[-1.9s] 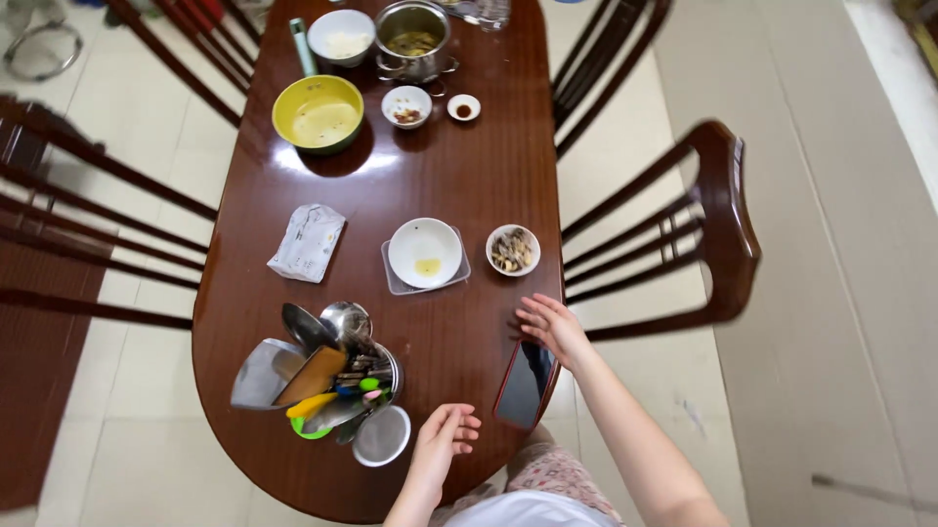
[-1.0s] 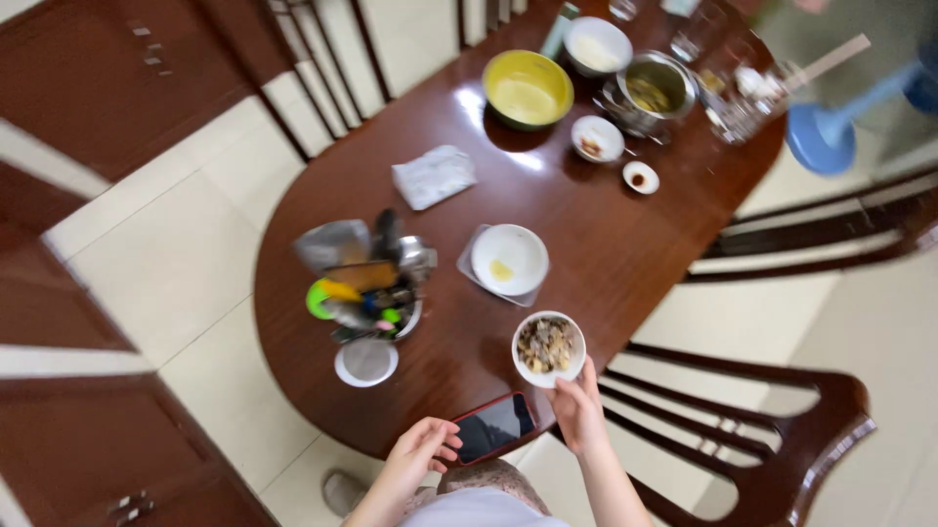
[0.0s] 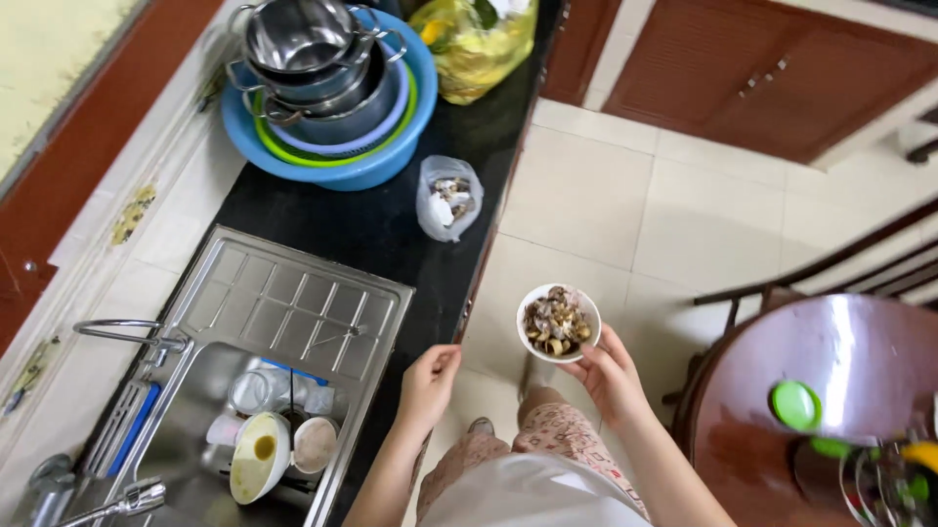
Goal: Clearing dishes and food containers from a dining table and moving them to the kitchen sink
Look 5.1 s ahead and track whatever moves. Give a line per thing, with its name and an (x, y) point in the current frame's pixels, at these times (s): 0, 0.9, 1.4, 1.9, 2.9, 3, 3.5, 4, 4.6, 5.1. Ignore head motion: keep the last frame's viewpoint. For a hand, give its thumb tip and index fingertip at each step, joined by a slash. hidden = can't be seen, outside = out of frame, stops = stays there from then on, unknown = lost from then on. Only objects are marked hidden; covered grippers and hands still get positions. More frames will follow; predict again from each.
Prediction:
small white rice bowl: (558, 322) (457, 139) (448, 132) (446, 124) (460, 131) (460, 126) (444, 149) (312, 365) (296, 456) (299, 454)
crumpled white tissue: (441, 209) (438, 177) (432, 152) (442, 149) (452, 147) (448, 157) (452, 179) (455, 201) stops
left hand: (458, 356)/(461, 353) (447, 185)/(442, 188) (443, 159)/(442, 163) (462, 152)/(462, 151) (461, 154)/(463, 160) (460, 165)/(459, 168) (447, 206)/(446, 207) (370, 453)/(377, 444) outside (353, 526)/(377, 505)
right hand: (583, 347)/(579, 321) (479, 176)/(463, 145) (473, 161)/(464, 133) (473, 159)/(459, 131) (492, 159)/(473, 127) (492, 156)/(474, 124) (481, 158)/(466, 141) (340, 355)/(326, 337) (311, 453)/(305, 418) (342, 402)/(332, 407)

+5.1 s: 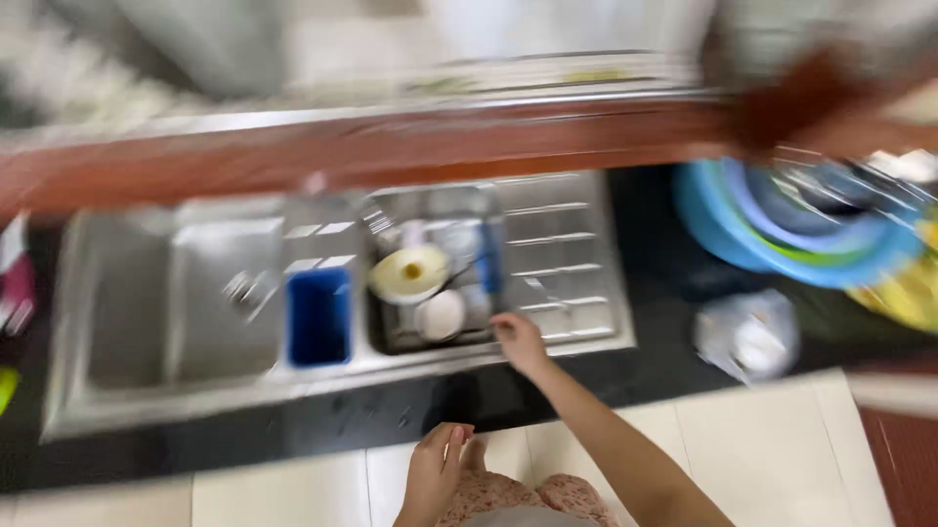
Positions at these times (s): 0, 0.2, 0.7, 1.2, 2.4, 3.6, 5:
left hand: (457, 429)/(472, 434) (550, 408)/(553, 421) outside outside outside outside outside
right hand: (498, 327)/(490, 321) (591, 384)/(585, 377) outside outside outside outside outside

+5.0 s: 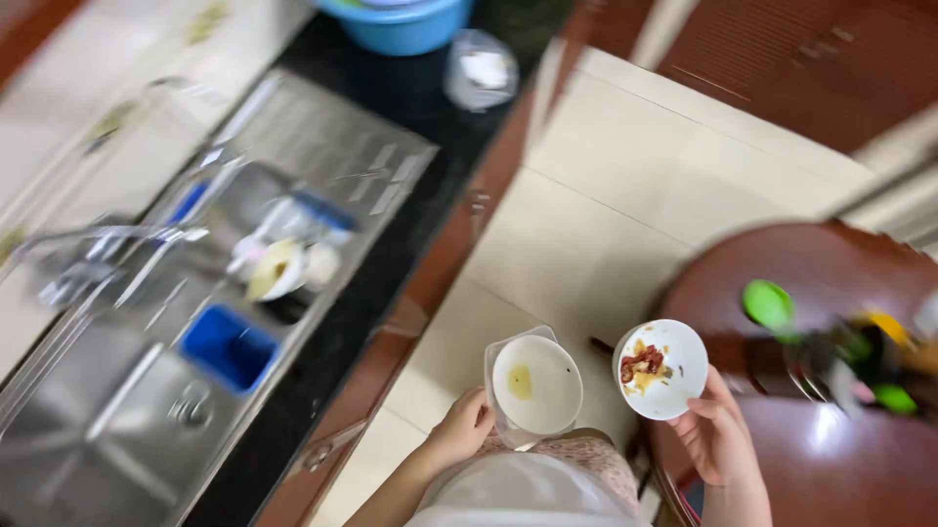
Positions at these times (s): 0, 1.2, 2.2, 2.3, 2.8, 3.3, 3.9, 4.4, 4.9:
white bowl with yellow oil stain: (536, 384) (325, 231) (305, 221) stops
clear square plastic container: (528, 392) (330, 242) (320, 222) stops
shallow white dish: (661, 369) (434, 145) (506, 72) (519, 60) (529, 16) (525, 12) (509, 13) stops
crumpled white tissue: (485, 69) (485, 69) (485, 69) (485, 69) (489, 49) (493, 46) outside outside (502, 1)
left hand: (490, 409)/(485, 416) (321, 253)/(323, 264) (406, 123)/(403, 118) (461, 85)/(459, 79) (498, 56)/(495, 53) (504, 59)/(501, 49) (509, 5)/(508, 1) outside outside/(507, 1)
right hand: (690, 403)/(684, 357) (462, 146)/(449, 133) (530, 87)/(533, 69) (542, 74)/(546, 55) (549, 28)/(551, 6) (546, 22)/(547, 1) (519, 29)/(515, 2) stops

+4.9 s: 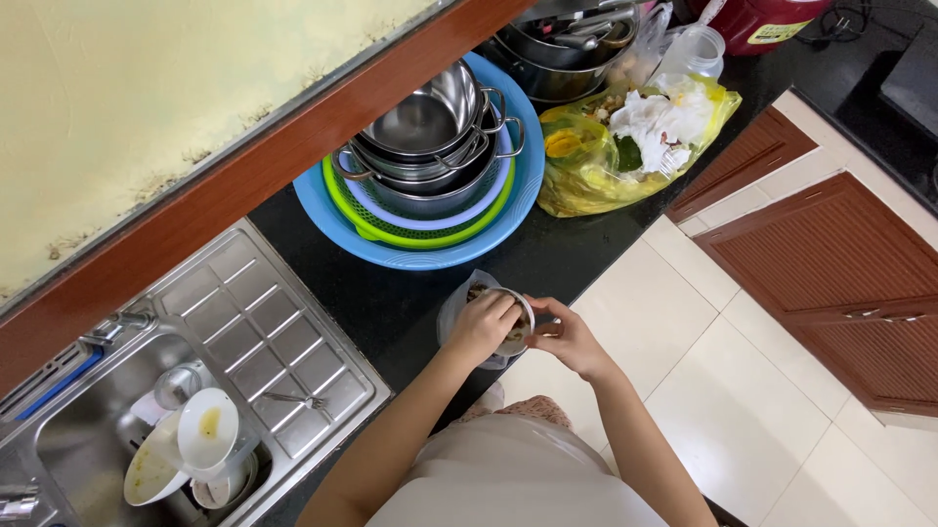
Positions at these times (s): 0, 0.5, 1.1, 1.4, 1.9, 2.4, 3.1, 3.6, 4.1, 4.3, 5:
shallow white dish: (511, 322) (508, 309) (508, 299) (509, 306) (516, 299) (449, 318) (191, 429) (211, 424) hidden hidden hidden
crumpled white tissue: (509, 307) (508, 306) (490, 306) hidden hidden hidden (469, 333) (469, 333) (469, 333) hidden hidden
left hand: (515, 305)/(515, 310) (504, 298)/(510, 296) (494, 311)/(492, 320) (499, 316)/(497, 324) (502, 318)/(495, 329) (383, 422)/(378, 416) outside outside outside outside outside
right hand: (524, 344)/(526, 306) (514, 335)/(520, 292) (523, 329)/(521, 286) (523, 335)/(526, 294) (533, 328)/(535, 286) (475, 350)/(480, 304) (189, 450)/(206, 410) (250, 446)/(244, 424) outside outside outside

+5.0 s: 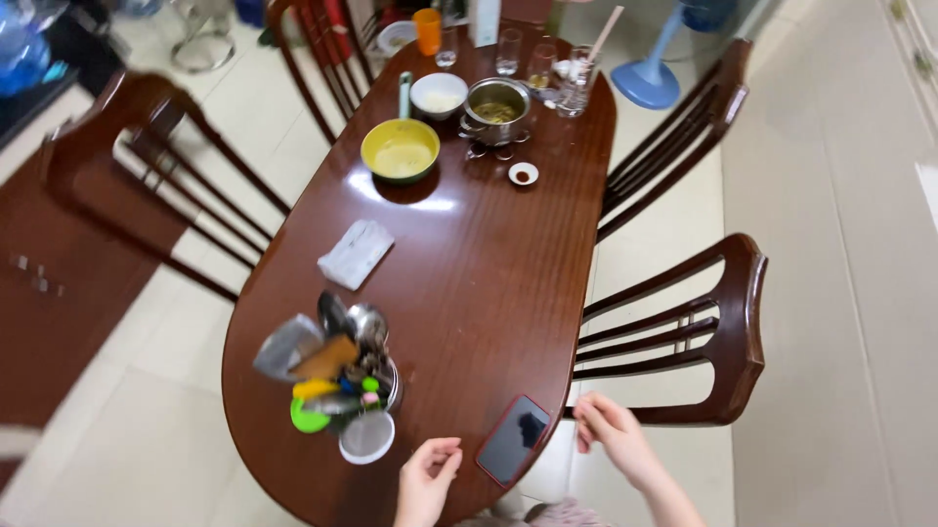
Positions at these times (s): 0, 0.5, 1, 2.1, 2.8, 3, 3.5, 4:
pair of black chopsticks: hidden (542, 83) (542, 83) (528, 71) outside outside outside outside
left hand: (457, 455)/(458, 443) (576, 355)/(576, 346) (709, 256)/(706, 253) (527, 108)/(540, 125) outside outside (554, 50)/(545, 75) (540, 51)/(536, 69)
right hand: (580, 403)/(576, 420) (863, 366)/(836, 334) (917, 291)/(920, 264) (765, 51)/(748, 57) outside outside (543, 8)/outside (522, 42)/(492, 40)

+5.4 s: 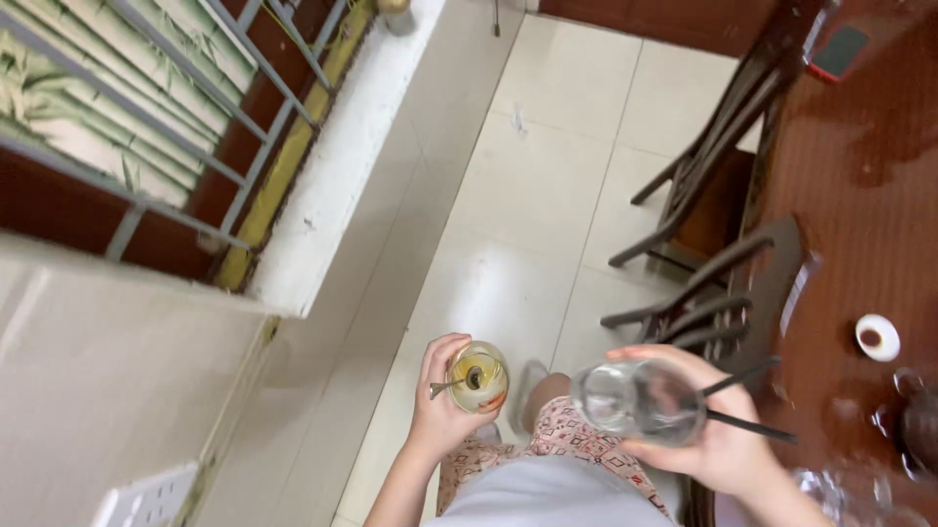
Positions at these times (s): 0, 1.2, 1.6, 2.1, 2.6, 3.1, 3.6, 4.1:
pair of black chopsticks: (740, 407) outside outside outside outside outside outside hidden
glass with yellow residue and spoon: (476, 376) outside outside outside outside outside outside outside
clear drinking glass: (638, 401) outside outside outside outside outside stops
left hand: (497, 400)/(470, 343) outside outside outside outside outside outside outside
right hand: (619, 447)/(627, 359) outside outside outside outside outside outside outside

